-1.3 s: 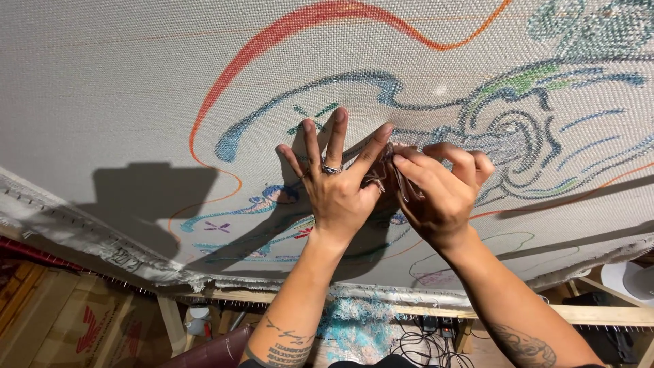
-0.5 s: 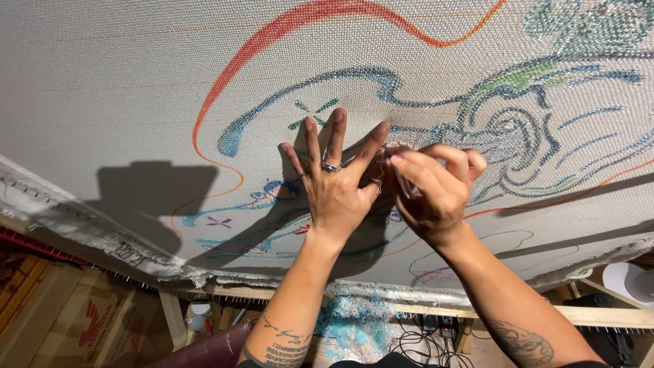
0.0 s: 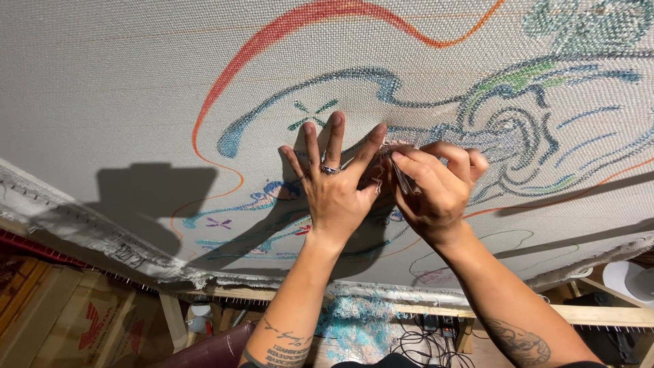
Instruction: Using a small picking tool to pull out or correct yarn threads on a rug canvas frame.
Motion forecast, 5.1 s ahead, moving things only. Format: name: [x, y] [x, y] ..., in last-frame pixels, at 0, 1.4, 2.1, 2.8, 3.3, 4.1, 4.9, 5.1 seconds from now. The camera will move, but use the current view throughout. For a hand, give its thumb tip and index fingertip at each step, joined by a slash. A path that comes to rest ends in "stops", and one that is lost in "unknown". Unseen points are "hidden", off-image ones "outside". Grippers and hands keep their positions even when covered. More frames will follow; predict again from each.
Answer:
metal tweezers: [401, 177] [402, 181] [421, 182] [419, 185] [409, 171] [408, 172] [406, 185] [412, 191]
left hand: [378, 174]/[387, 131] [382, 173]/[387, 134] [382, 177]/[383, 176] [375, 201]/[365, 201] [391, 173]/[387, 135] [387, 169]/[387, 123] stops
right hand: [389, 167]/[389, 156] [383, 166]/[386, 161] [404, 173]/[408, 168] [401, 166]/[406, 165] [398, 166]/[400, 152] [397, 166]/[397, 155] [390, 173]/[388, 163] [397, 177]/[396, 169]

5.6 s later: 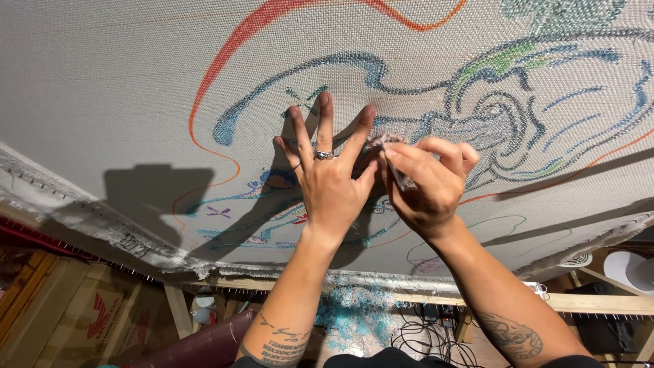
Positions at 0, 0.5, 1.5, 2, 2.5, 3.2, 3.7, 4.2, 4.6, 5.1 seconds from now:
metal tweezers: [395, 172] [397, 161] [417, 167] [407, 158] [429, 165] [416, 156] [421, 157] [416, 160] [427, 169] [420, 159]
left hand: [379, 160]/[378, 112] [382, 155]/[377, 114] [385, 140]/[384, 137] [356, 155]/[354, 143] [385, 144]/[379, 135] [384, 157]/[369, 137] [395, 137]/[392, 133] [366, 138]/[365, 137] [400, 150]/[392, 131] [393, 134]/[391, 131]
right hand: [382, 158]/[381, 151] [388, 148]/[387, 143] [403, 157]/[407, 154] [392, 146]/[395, 140] [406, 158]/[412, 153] [400, 141]/[403, 135] [409, 150]/[415, 145] [399, 144]/[403, 140] [402, 157]/[407, 156] [406, 149]/[411, 147]

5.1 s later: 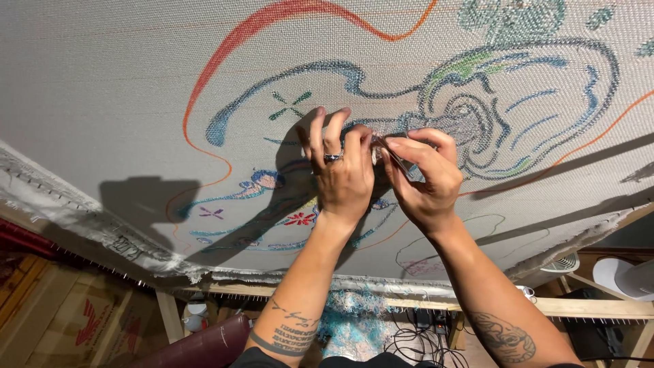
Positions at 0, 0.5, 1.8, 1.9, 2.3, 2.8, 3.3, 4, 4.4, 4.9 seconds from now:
metal tweezers: [395, 157] [391, 162] [393, 156] [393, 154] [394, 152] [409, 162] [404, 158] [400, 151] [405, 154] [401, 158]
left hand: [372, 135]/[370, 133] [346, 140]/[343, 139] [373, 157]/[356, 130] [373, 156]/[357, 130] [371, 156]/[357, 130] [382, 148]/[371, 133] [368, 142]/[371, 138] [349, 168]/[355, 169] [370, 156]/[361, 149] [374, 155]/[360, 146]

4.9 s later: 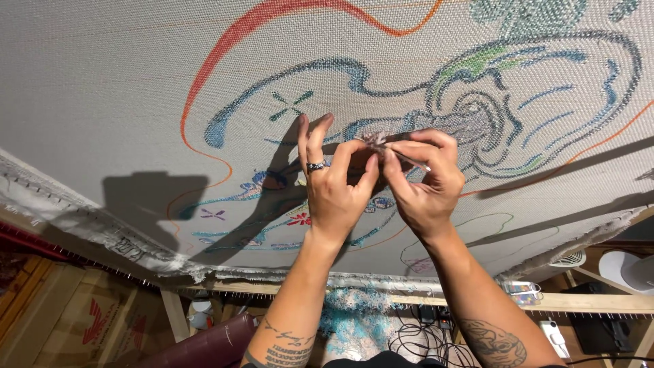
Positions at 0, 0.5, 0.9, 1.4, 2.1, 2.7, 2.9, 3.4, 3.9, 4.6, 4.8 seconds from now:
metal tweezers: [408, 159] [406, 155] [411, 159] [402, 156] [405, 160] [408, 154] [405, 159] [424, 160] [404, 155] stops
left hand: [378, 156]/[365, 147] [381, 155]/[367, 146] [370, 153]/[367, 152] [379, 169]/[369, 134] [377, 174]/[371, 164] [385, 154]/[371, 142] [382, 154]/[377, 134] [384, 133]/[384, 127] [357, 147]/[355, 141] [377, 155]/[364, 135] [381, 156]/[367, 135]
right hand: [389, 151]/[395, 148] [388, 145]/[392, 143] [392, 150]/[398, 145] [386, 146]/[390, 142] [387, 147]/[391, 146] [390, 141]/[395, 139] [387, 150]/[393, 150] [399, 148]/[410, 146] [387, 147]/[394, 145] stops

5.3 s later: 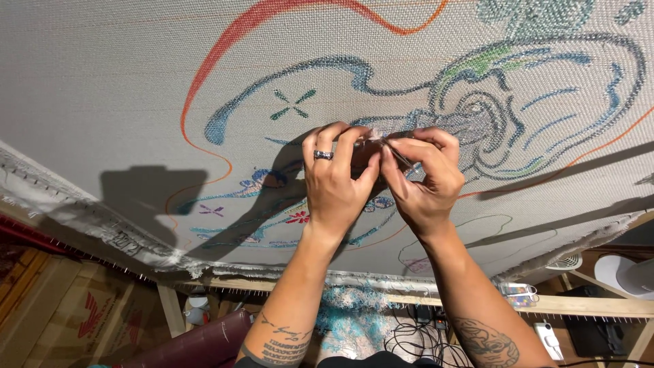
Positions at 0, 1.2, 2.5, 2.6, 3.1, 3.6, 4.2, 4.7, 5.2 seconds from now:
left hand: [377, 156]/[365, 132] [356, 143]/[354, 140] [373, 156]/[355, 128] [373, 159]/[356, 129] [372, 160]/[358, 128] [371, 155]/[363, 130] [371, 151]/[365, 126] [373, 151]/[367, 124] [379, 146]/[382, 133]
right hand: [384, 146]/[390, 144] [386, 140]/[390, 139] [377, 143]/[383, 141] [378, 141]/[382, 140] [375, 157]/[381, 156] [375, 147]/[379, 143] [379, 147]/[382, 144] stops

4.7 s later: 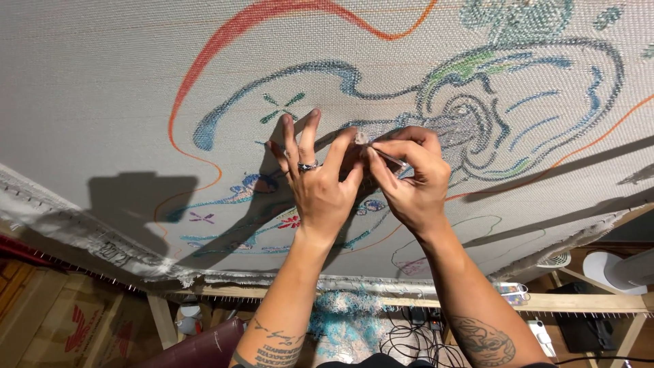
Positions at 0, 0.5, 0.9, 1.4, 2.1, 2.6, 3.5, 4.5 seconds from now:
metal tweezers: [386, 156] [390, 156] [417, 144] [420, 136] [424, 133] [425, 124] [378, 166] [383, 165]
small pale pink yarn tuft: hidden hidden [363, 155] [361, 154] [352, 165] [329, 143] hidden hidden
left hand: [364, 155]/[357, 129] [369, 150]/[372, 138] [362, 141]/[371, 140] [360, 143]/[362, 140] [362, 145]/[358, 146] [331, 145]/[325, 149] [365, 156]/[353, 138] [366, 155]/[364, 136]
right hand: [373, 150]/[375, 148] [372, 155]/[375, 148] [394, 148]/[400, 139] [404, 144]/[402, 131] [407, 146]/[405, 125] [408, 145]/[413, 120] [365, 161]/[367, 149] [368, 158]/[367, 147]

